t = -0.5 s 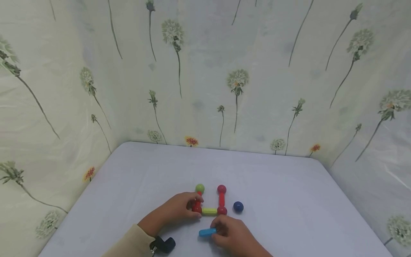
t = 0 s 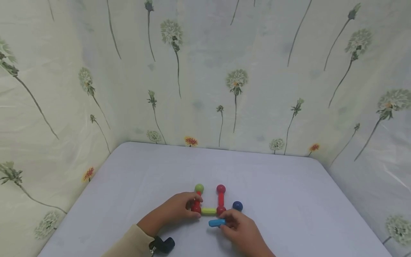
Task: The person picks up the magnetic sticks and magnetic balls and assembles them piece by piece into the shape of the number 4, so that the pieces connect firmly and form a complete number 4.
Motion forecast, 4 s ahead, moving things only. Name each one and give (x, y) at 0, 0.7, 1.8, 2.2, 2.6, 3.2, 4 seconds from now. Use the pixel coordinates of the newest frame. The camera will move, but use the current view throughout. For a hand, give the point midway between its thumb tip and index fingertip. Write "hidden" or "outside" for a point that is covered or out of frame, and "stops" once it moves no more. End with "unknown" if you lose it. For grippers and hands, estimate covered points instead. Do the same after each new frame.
light blue magnetic stick: (217, 223) (228, 213) (225, 212) stops
right hand: (226, 219) (236, 210) (230, 211) (235, 209) (246, 205) (245, 208) (243, 210)

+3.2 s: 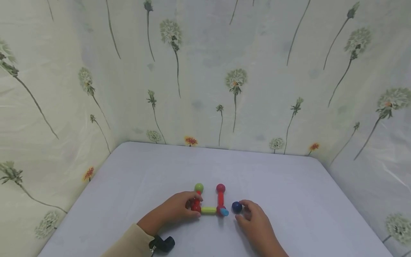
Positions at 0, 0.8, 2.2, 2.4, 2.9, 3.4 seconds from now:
dark blue magnetic ball: (237, 207) (238, 212) (230, 213) (228, 215) (222, 217) (220, 219)
right hand: (245, 207) (243, 210) (234, 209) (232, 210) (227, 212) (225, 213)

